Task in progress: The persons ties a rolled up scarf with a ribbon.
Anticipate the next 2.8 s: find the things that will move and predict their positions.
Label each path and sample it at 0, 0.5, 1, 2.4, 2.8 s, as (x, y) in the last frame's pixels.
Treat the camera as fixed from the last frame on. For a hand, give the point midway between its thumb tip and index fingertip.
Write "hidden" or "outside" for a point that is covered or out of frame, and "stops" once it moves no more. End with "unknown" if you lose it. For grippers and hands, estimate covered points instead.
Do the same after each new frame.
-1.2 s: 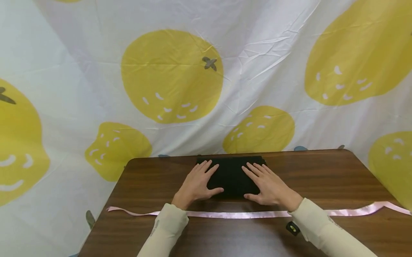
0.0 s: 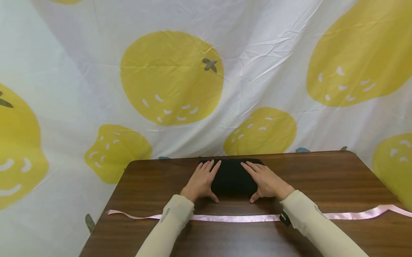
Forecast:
left hand: (221, 178) (221, 175) (220, 172) (220, 168) (218, 167)
right hand: (246, 178) (247, 174) (249, 170) (250, 170) (252, 172)

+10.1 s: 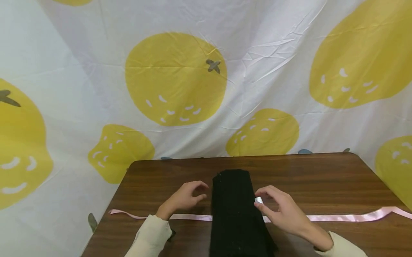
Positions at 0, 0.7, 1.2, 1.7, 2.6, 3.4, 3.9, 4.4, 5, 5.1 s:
left hand: (209, 189) (205, 195) (206, 200) (206, 206) (206, 210) stops
right hand: (254, 196) (266, 197) (266, 205) (267, 208) (266, 210) (267, 213) (267, 211) (265, 214) (272, 221) (273, 221)

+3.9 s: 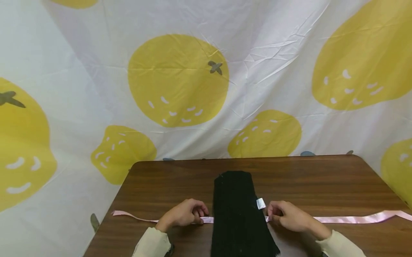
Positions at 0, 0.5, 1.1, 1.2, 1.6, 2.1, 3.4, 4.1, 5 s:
pink satin ribbon: (268, 219) (269, 220) (270, 223) (269, 223) (270, 222) (270, 221) (265, 205) (262, 202) (256, 195)
left hand: (207, 214) (207, 215) (207, 213) (206, 212) (208, 209) (211, 207) (216, 197) (220, 193) (227, 192)
right hand: (269, 213) (267, 216) (274, 223) (275, 223) (275, 218) (273, 216) (265, 204) (261, 199) (255, 192)

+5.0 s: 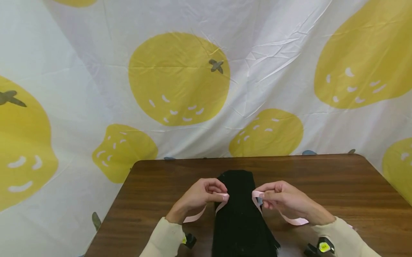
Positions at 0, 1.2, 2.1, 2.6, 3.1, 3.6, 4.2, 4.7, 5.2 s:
pink satin ribbon: (257, 195) (246, 196) (242, 200) (242, 203) (241, 205) (241, 204) (237, 202) stops
left hand: (228, 192) (239, 195) (242, 197) (240, 199) (241, 199) (240, 198) (238, 196) (235, 195) (235, 194)
right hand: (256, 191) (244, 194) (240, 196) stops

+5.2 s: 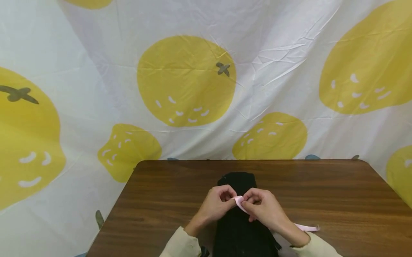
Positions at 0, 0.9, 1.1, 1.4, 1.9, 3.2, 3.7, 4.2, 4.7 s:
left hand: (239, 195) (239, 194) (239, 195) (238, 195) (237, 196) (230, 186) (224, 178) (218, 175) (213, 173)
right hand: (241, 199) (242, 198) (244, 196) (242, 196) (241, 197) (247, 190) (252, 187) (260, 182) (268, 178)

